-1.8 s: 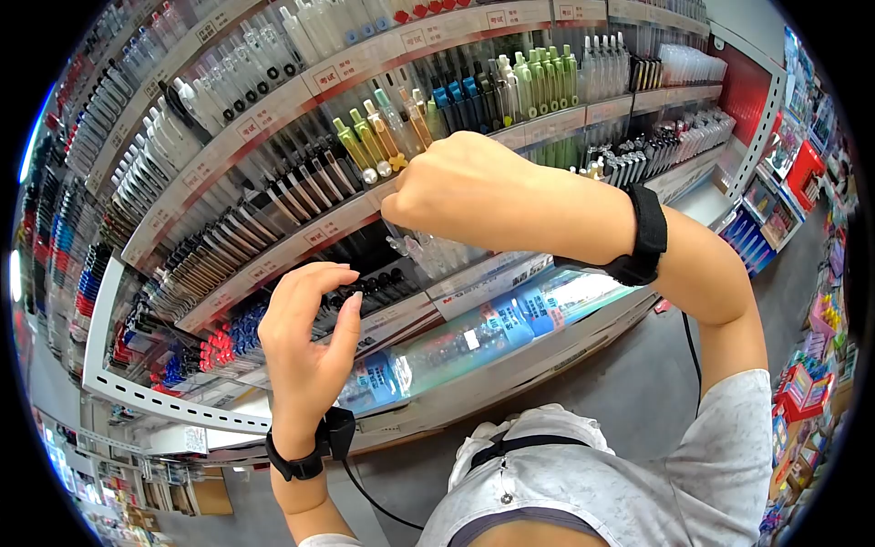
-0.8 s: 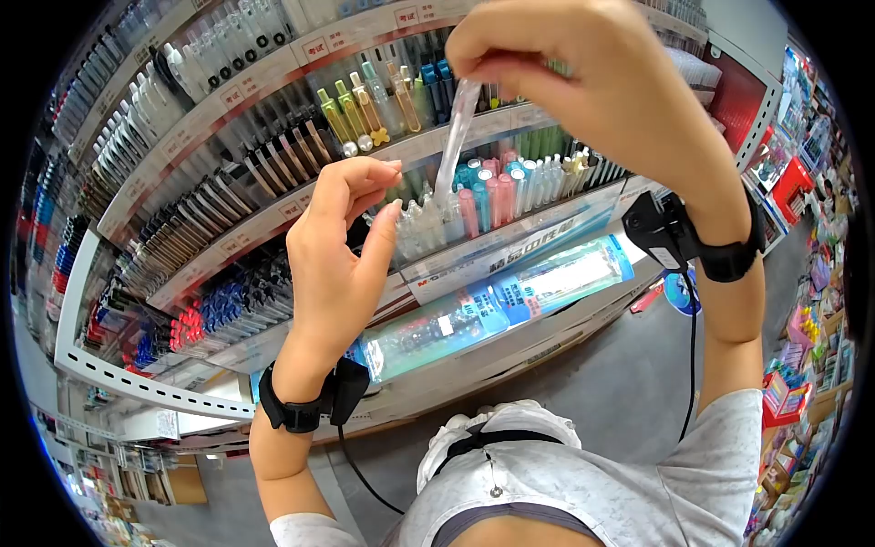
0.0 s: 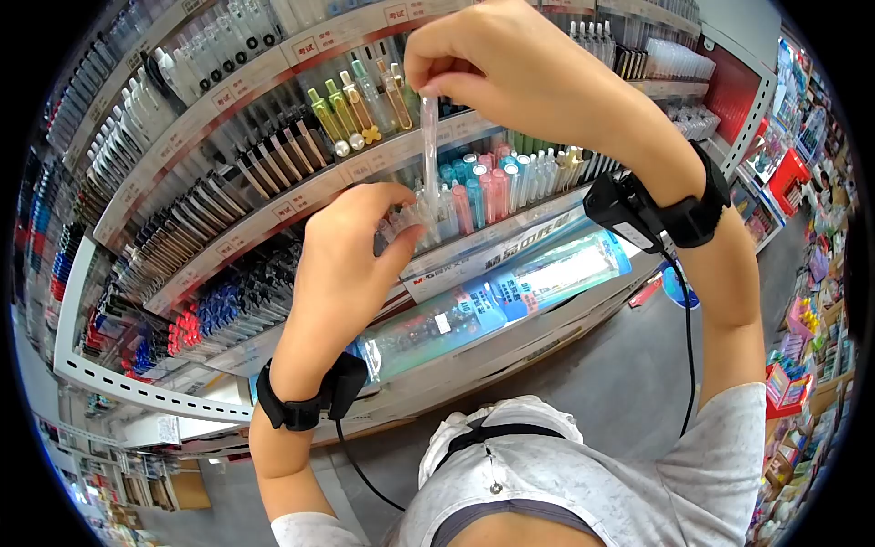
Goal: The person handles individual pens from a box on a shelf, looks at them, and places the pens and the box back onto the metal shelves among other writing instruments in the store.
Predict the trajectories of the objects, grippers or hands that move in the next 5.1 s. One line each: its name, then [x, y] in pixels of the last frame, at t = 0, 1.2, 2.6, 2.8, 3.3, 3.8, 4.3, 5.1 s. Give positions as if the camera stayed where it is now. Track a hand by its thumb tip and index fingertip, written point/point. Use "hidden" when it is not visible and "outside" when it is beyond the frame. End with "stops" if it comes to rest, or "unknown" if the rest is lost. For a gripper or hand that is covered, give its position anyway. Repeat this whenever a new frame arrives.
clear plastic pen: [429, 150] [405, 210] hidden hidden hidden hidden hidden hidden
left hand: [404, 225]/[408, 195] [373, 219]/[371, 202] [399, 246]/[403, 193] [303, 332]/[302, 306] [292, 486]/[286, 479] [337, 504]/[327, 493] [519, 305]/[528, 282] [504, 309]/[511, 287]
right hand: [427, 85]/[424, 79] [430, 181]/[410, 179] [704, 233]/[700, 226] [709, 292]/[706, 284] [713, 325]/[710, 318] [724, 295]/[723, 284] [755, 218]/[755, 212] [746, 210]/[747, 203]

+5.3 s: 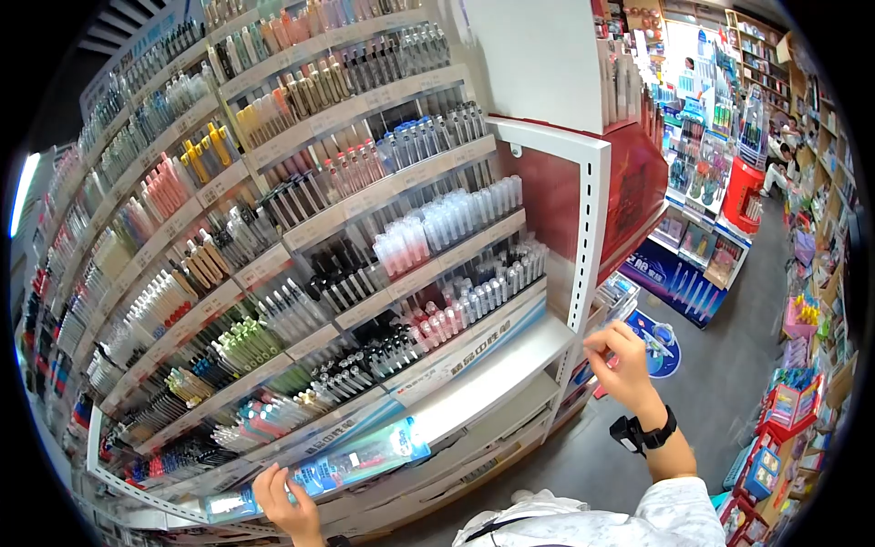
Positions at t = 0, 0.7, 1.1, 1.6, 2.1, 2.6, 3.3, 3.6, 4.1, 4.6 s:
left hand: [287, 481]/[282, 470] [272, 492]/[268, 484] [270, 494]/[266, 486] [269, 496]/[265, 487] [271, 493]/[267, 485] [272, 490]/[269, 483] [276, 483]/[275, 478] [279, 483]/[277, 478] stops
right hand: [592, 348]/[589, 341] [482, 212]/[475, 186] [482, 202]/[476, 187] [486, 198]/[480, 185] [478, 195]/[475, 187] [473, 204]/[473, 192] [472, 196]/[474, 189] [474, 187]/[469, 178] [462, 175]/[458, 169] [471, 183]/[464, 177]

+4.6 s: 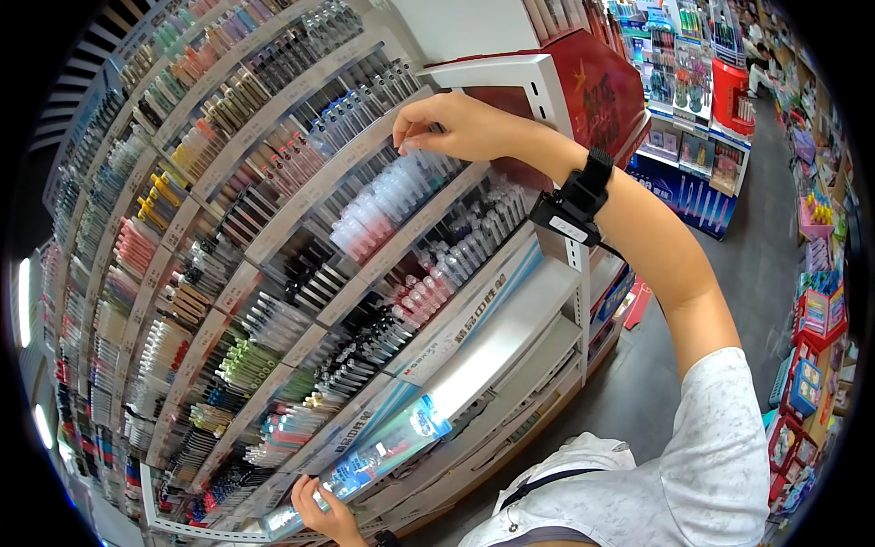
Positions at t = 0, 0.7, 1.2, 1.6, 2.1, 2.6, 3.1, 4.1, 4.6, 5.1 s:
left hand: [318, 485]/[315, 480] [321, 486]/[317, 479] [325, 484]/[319, 476] [328, 480]/[324, 472] [331, 489]/[325, 482] [327, 493]/[321, 487] [322, 489]/[316, 483] [312, 514]/[305, 507] [317, 520]/[311, 516] [320, 519]/[315, 513]
right hand: [412, 142]/[404, 139] [416, 149]/[407, 144] [427, 158]/[419, 152] [440, 158]/[419, 159] [431, 182]/[398, 162] [396, 229]/[362, 204] [384, 237]/[352, 212] [264, 201]/[241, 192] [245, 233]/[222, 229] [249, 232]/[225, 224]

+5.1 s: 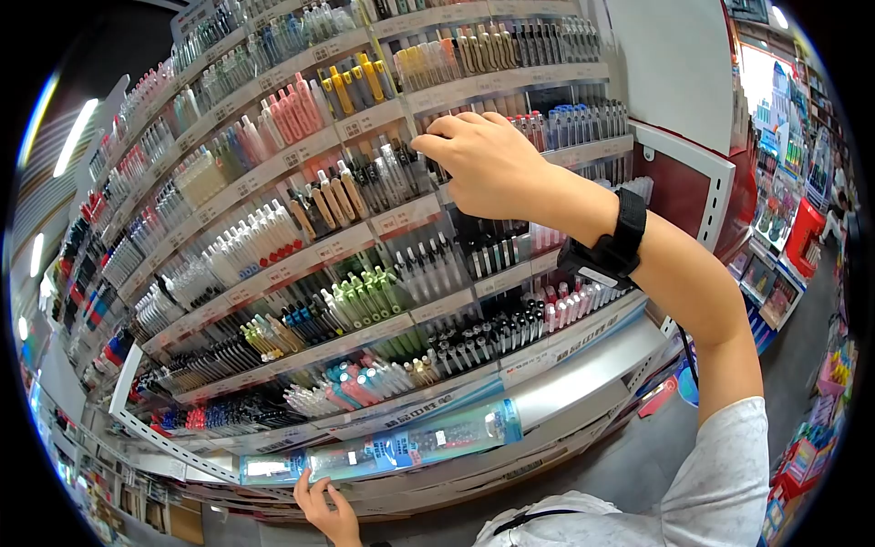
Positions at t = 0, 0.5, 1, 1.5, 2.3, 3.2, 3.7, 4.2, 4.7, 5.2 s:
left hand: [329, 487]/[326, 480] [328, 493]/[325, 485] [333, 482]/[330, 474] [321, 483]/[314, 467] [316, 470]/[315, 461] [315, 478]/[314, 466] [323, 480]/[316, 468] [320, 483]/[314, 469] [294, 373]/[282, 334] [262, 224]/[266, 182]
right hand: [453, 170]/[431, 147] [420, 162]/[385, 145] [418, 171]/[378, 143] [598, 103]/[565, 47] [613, 129]/[585, 101] [593, 134]/[558, 99] [588, 135]/[554, 105] [596, 137]/[554, 98] [482, 190]/[436, 166] [356, 167]/[318, 149]

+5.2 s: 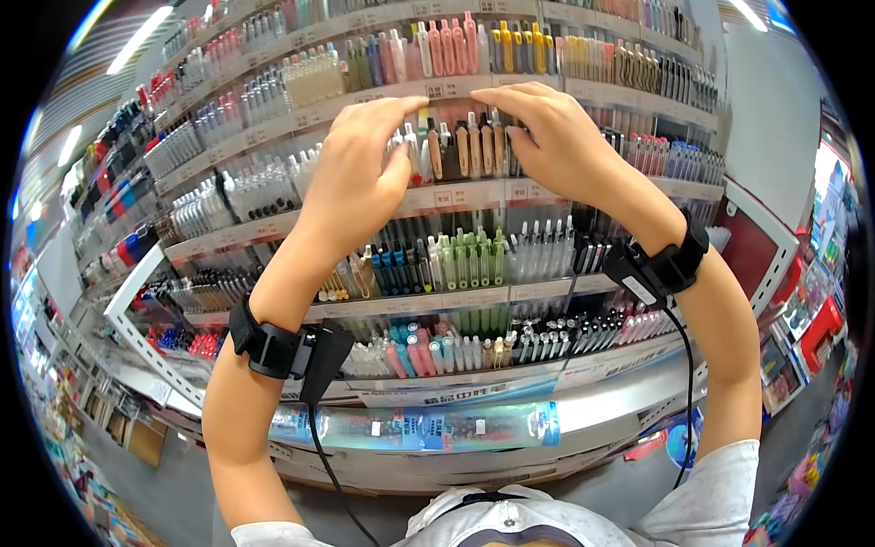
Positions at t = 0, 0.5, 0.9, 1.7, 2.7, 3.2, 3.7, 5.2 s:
beige pen with black top: [435, 152] [435, 152] [435, 152] [435, 152] [435, 152] [435, 152] [450, 150] [437, 130]
left hand: [400, 141]/[421, 99] [423, 140]/[434, 105] [434, 143]/[442, 111] [443, 129]/[438, 94] [425, 132]/[445, 92] [428, 137]/[440, 93] [443, 163]/[453, 101] [389, 151]/[406, 110]
right hand: [516, 124]/[481, 90] [491, 135]/[487, 122] [485, 141]/[481, 118] [472, 119]/[460, 99] [477, 136]/[468, 120] [467, 139]/[461, 121] [467, 139]/[464, 123] [438, 90]/[426, 93]

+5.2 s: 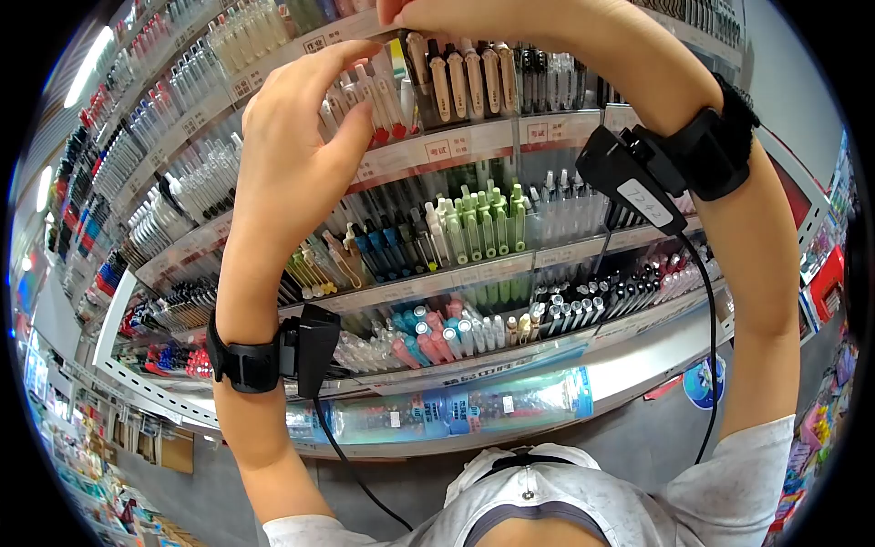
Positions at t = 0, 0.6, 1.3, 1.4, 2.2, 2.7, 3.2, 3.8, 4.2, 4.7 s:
beige pen with black top: [418, 62] [416, 58] [412, 65] [413, 69] [421, 91] stops
left hand: [355, 100]/[370, 42] [389, 78]/[387, 61] [417, 74]/[389, 76] [418, 78]/[391, 80] [426, 83]/[421, 5] [409, 116]/[431, 46] [502, 166]/[501, 44] [393, 8]/outside [416, 11]/outside [382, 35]/outside
right hand: [412, 10]/[395, 18] [406, 18]/[408, 15] [398, 25]/[393, 19] [399, 32]/[393, 25] [459, 3]/[440, 4] [547, 75]/[520, 51] [541, 95]/[525, 57] outside outside outside

